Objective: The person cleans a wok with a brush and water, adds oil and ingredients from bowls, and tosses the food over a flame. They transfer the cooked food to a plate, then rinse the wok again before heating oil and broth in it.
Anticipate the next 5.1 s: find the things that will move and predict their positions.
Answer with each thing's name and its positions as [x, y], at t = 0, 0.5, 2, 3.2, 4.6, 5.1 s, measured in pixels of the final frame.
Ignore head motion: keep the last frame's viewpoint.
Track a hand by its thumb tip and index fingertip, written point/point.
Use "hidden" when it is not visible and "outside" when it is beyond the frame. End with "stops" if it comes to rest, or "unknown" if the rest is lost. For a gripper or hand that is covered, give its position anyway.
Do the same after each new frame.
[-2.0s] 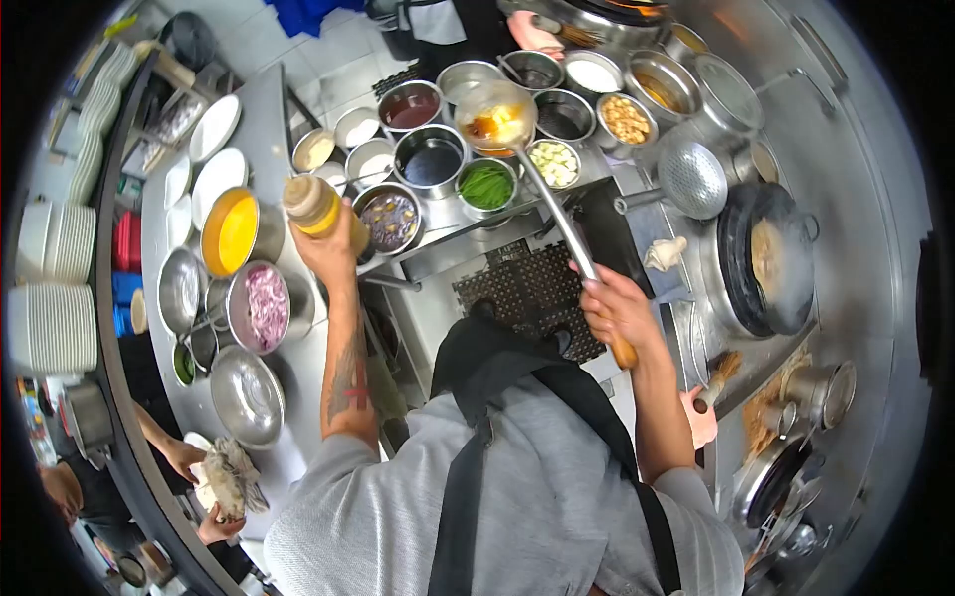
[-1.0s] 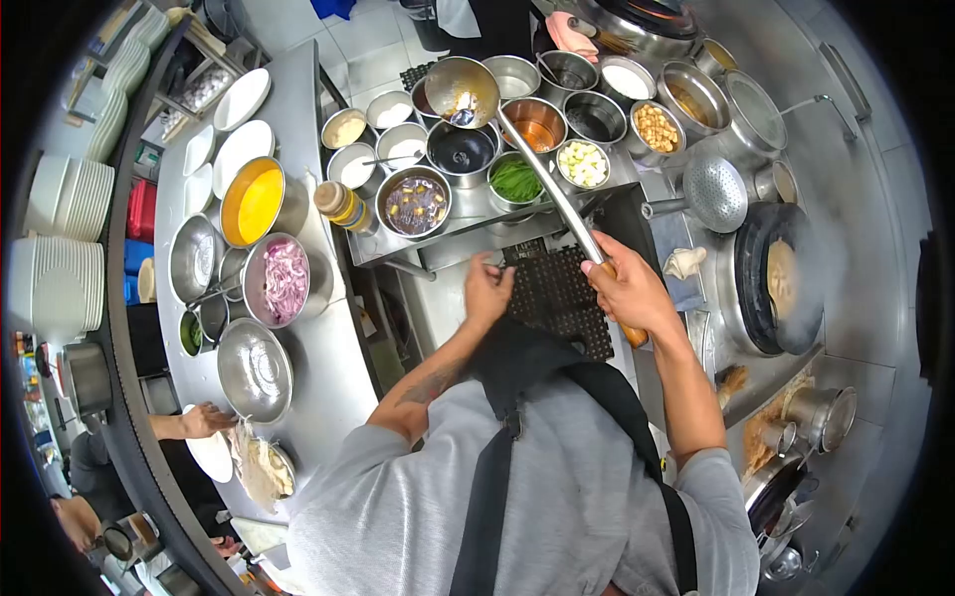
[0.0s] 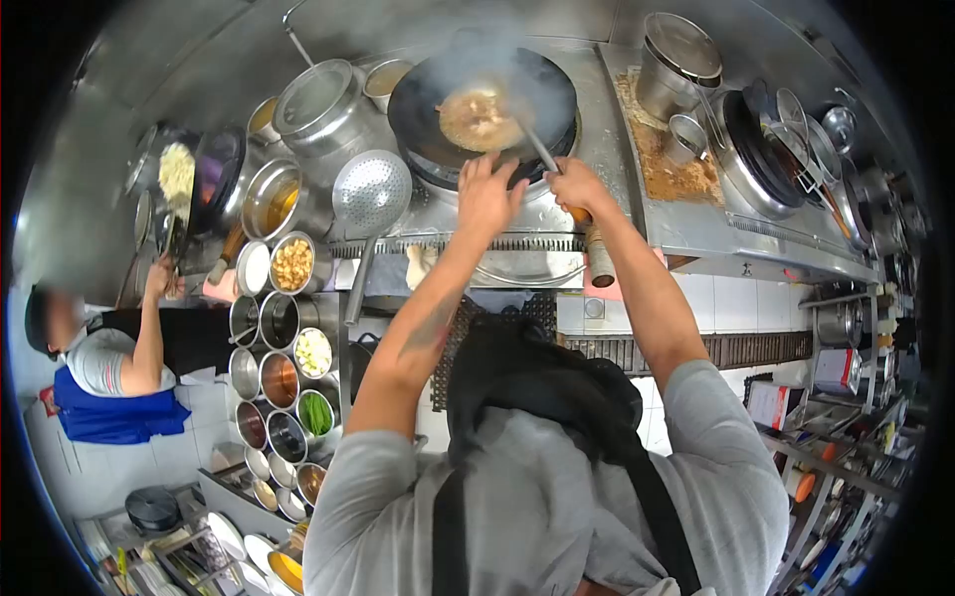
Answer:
long steel ladle with wooden handle: [540, 152] [534, 152] [524, 151] [347, 277] [327, 299] [557, 150]
handful of pale diced vegetables: hidden hidden hidden hidden [297, 354] [424, 130]
left hand: [523, 175]/[514, 158] [499, 163]/[497, 162] [507, 162]/[500, 158] [312, 374]/[309, 371] [292, 354]/[292, 353] [417, 137]/[389, 126]
right hand: [554, 173]/[555, 169] [555, 179]/[552, 177] [535, 168]/[528, 172] [399, 299]/[392, 292] [367, 315]/[365, 313] [574, 200]/[581, 179]

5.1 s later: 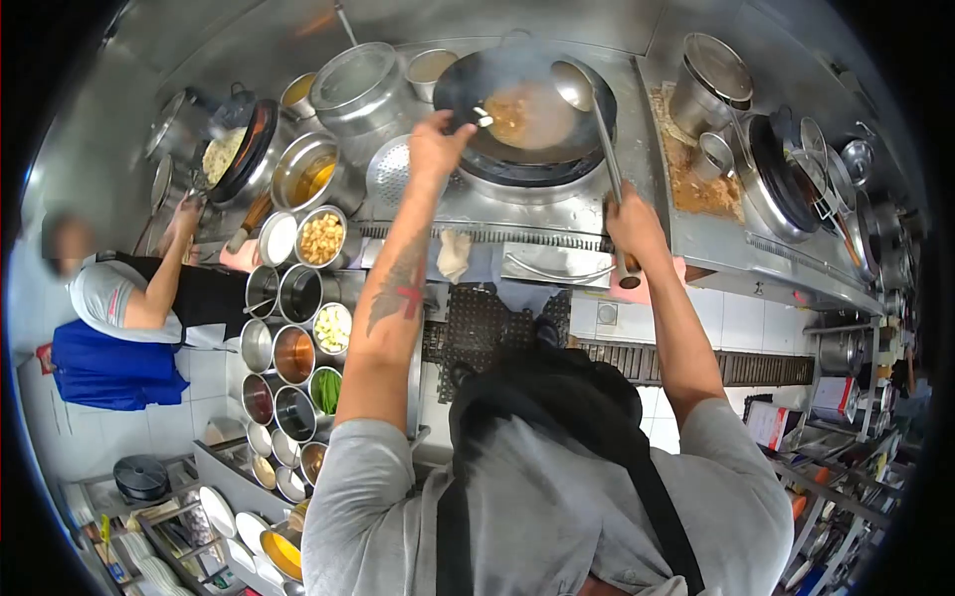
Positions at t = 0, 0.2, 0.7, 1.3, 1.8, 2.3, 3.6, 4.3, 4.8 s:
long steel ladle with wooden handle: [606, 152] [588, 144] [576, 139] [597, 117] [539, 136] [297, 244] [262, 226] [275, 104] [458, 45]
left hand: [476, 121]/[447, 108] [566, 163]/[553, 154] [552, 162]/[547, 153] [551, 159]/[545, 154] [522, 164]/[517, 149] [281, 262]/[267, 259] [276, 276]/[260, 273] [271, 313]/[255, 315] [326, 256]/[307, 248]
right hand: [617, 200]/[624, 182] [609, 177]/[607, 165] [611, 186]/[609, 161] [663, 150]/[638, 121] [571, 184]/[557, 183] [345, 259]/[327, 237] [293, 209]/[287, 225] [285, 106]/[284, 106] [480, 52]/[481, 55]

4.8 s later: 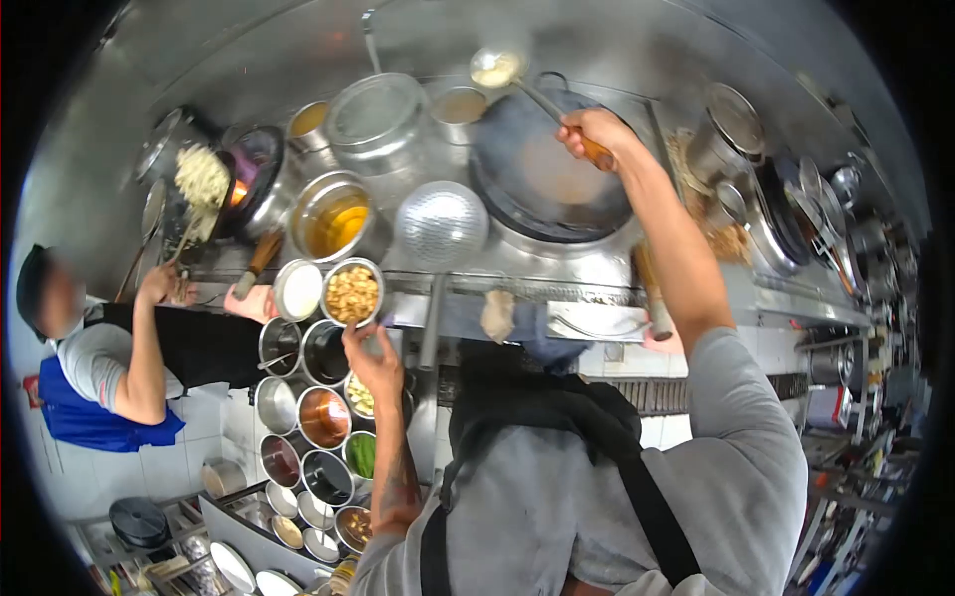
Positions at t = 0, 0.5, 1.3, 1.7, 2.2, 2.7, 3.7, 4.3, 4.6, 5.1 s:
long steel ladle with wooden handle: [543, 104] [631, 199] [643, 189] [631, 185] [673, 207] [674, 244] [452, 213] [547, 186] [647, 195] [635, 245]
black wok with loop handles: [557, 164] [557, 164] [561, 167] [561, 170] [568, 177] [572, 175] [561, 165] stops
small beige rag: [498, 314] [503, 309] [568, 228] [563, 227] [575, 259] [584, 244] [531, 322] [533, 337] [575, 256] [568, 230]
left hand: [381, 326]/[357, 316] [523, 307]/[492, 307] [571, 212]/[576, 213] [565, 211]/[571, 215] [575, 229]/[587, 231] [585, 225]/[597, 229] [536, 306]/[540, 301] [534, 334]/[543, 310] [574, 225]/[591, 233] [574, 211]/[577, 214]
right hand: [565, 116]/[568, 121] [644, 237]/[647, 213] [656, 230]/[659, 205] [646, 209]/[642, 186] [702, 262]/[694, 227] [713, 274]/[696, 253] [515, 260]/[501, 229] [601, 226]/[587, 205] [654, 229]/[657, 220] [626, 301]/[622, 300]

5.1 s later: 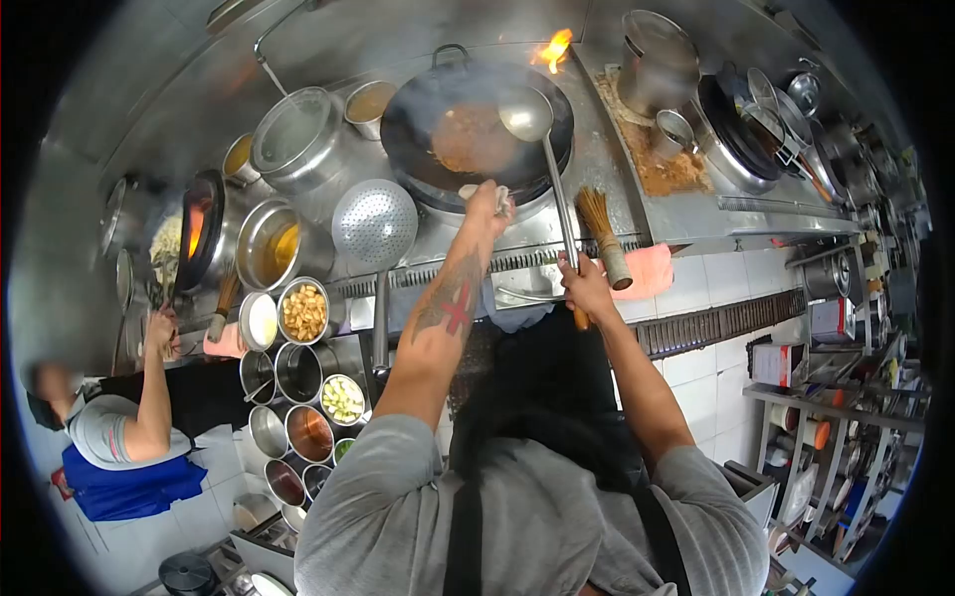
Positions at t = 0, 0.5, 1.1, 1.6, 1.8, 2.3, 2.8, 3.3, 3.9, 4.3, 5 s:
long steel ladle with wooden handle: [558, 197] [589, 243] [740, 469] [706, 532] [687, 516] [660, 497] [669, 507] outside outside outside outside
black wok with loop handles: [476, 131] [514, 152] [662, 220] [701, 444] [697, 450] [702, 431] [681, 443] [708, 494] [696, 489] [697, 474] [695, 463]
small beige rag: [491, 198] [516, 247] [560, 342] [634, 449] [637, 447] [649, 431] [638, 418] [665, 479] [659, 482] [661, 458] [660, 432]
left hand: [492, 177]/[497, 179] [525, 246]/[527, 230] [579, 343]/[581, 337] [648, 452]/[643, 456] [646, 454]/[643, 454] [653, 441]/[650, 440] [648, 425]/[642, 426] [671, 483]/[664, 486] [666, 487]/[661, 489] [670, 462]/[663, 465] [668, 438]/[662, 441]
right hand: [559, 258]/[558, 257] [583, 298]/[589, 282] [685, 506]/[690, 490] [677, 557]/[696, 548] [661, 545]/[680, 536] [644, 520]/[646, 508] [654, 529]/[656, 517] outside outside outside outside

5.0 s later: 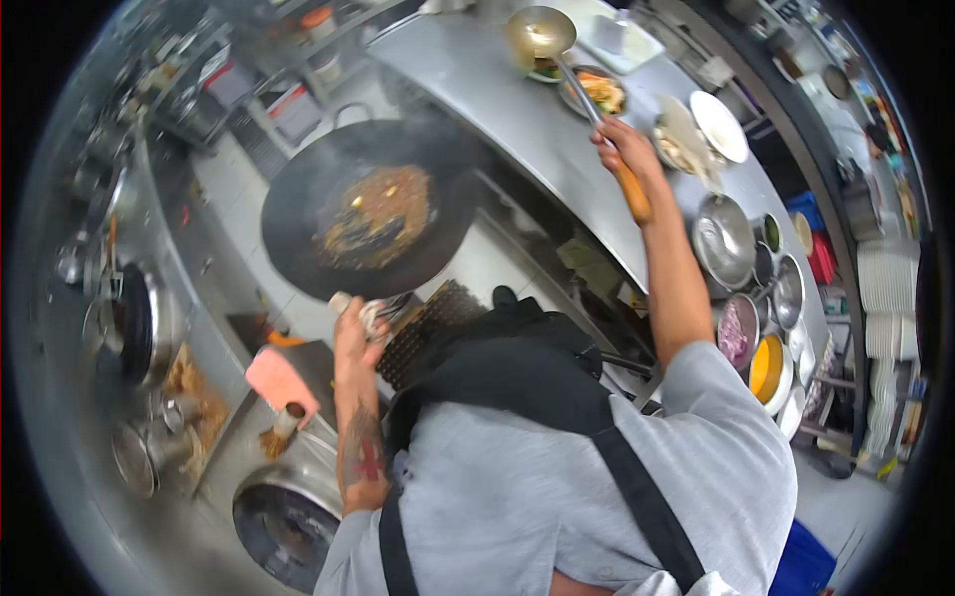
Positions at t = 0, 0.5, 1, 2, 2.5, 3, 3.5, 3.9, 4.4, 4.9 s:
long steel ladle with wooden handle: [582, 100] [430, 235] [402, 273] [442, 244] [421, 253] [590, 129] [628, 79] [635, 81] [563, 75] [286, 446]
black wok with loop handles: [373, 209] [368, 219] [381, 254] [369, 260] [351, 231] [385, 174] [419, 75] [445, 42] [364, 228] [289, 526]
small beige rag: [360, 311] [373, 307] [365, 350] [350, 351] [357, 306] [391, 270] [429, 138] [450, 92] [418, 316] [354, 545]
left hand: [359, 294]/[367, 299] [384, 288]/[384, 294] [367, 336]/[372, 338] [354, 337]/[360, 342] [367, 293]/[366, 301] [375, 259]/[389, 263] [406, 122]/[425, 133] [438, 77]/[449, 82] [368, 312]/[401, 323] [336, 544]/[343, 538]
right hand: [601, 123]/[597, 112] [447, 252]/[447, 238] [430, 273]/[422, 271] [487, 254]/[472, 247] [510, 262]/[479, 260] [618, 157]/[604, 138] [646, 110]/[640, 90] [656, 122]/[653, 98] [607, 106]/[580, 95] [374, 445]/[383, 426]

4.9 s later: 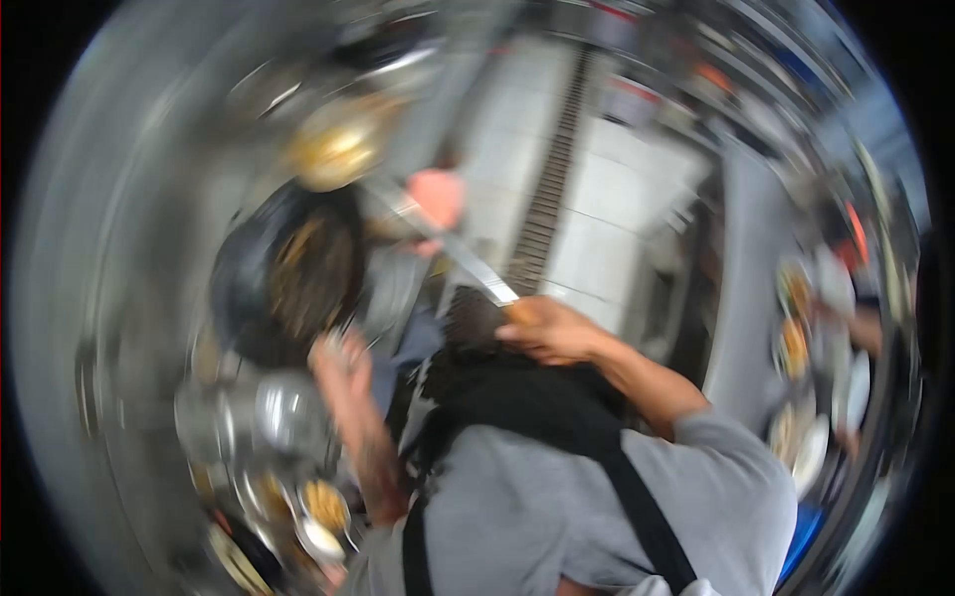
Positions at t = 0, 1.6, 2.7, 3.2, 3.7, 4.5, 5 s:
long steel ladle with wooden handle: [448, 243] [189, 433] [155, 345] [188, 439] [178, 284] [178, 382] [174, 414]
black wok with loop handles: [291, 274] [258, 290] stops
small beige rag: [342, 352] [343, 480] [345, 414] stops
left hand: [319, 331]/[331, 336] [346, 478]/[332, 464] [345, 407]/[346, 422] [343, 409]/[342, 423] [324, 356]/[302, 379] [404, 384]/[407, 379] [347, 425]/[345, 411]
right hand: [503, 330]/[523, 329] [186, 421]/[187, 426] [195, 321]/[196, 315] [194, 427]/[199, 431] [185, 269]/[189, 267] [204, 360]/[204, 353] [170, 394]/[180, 402]

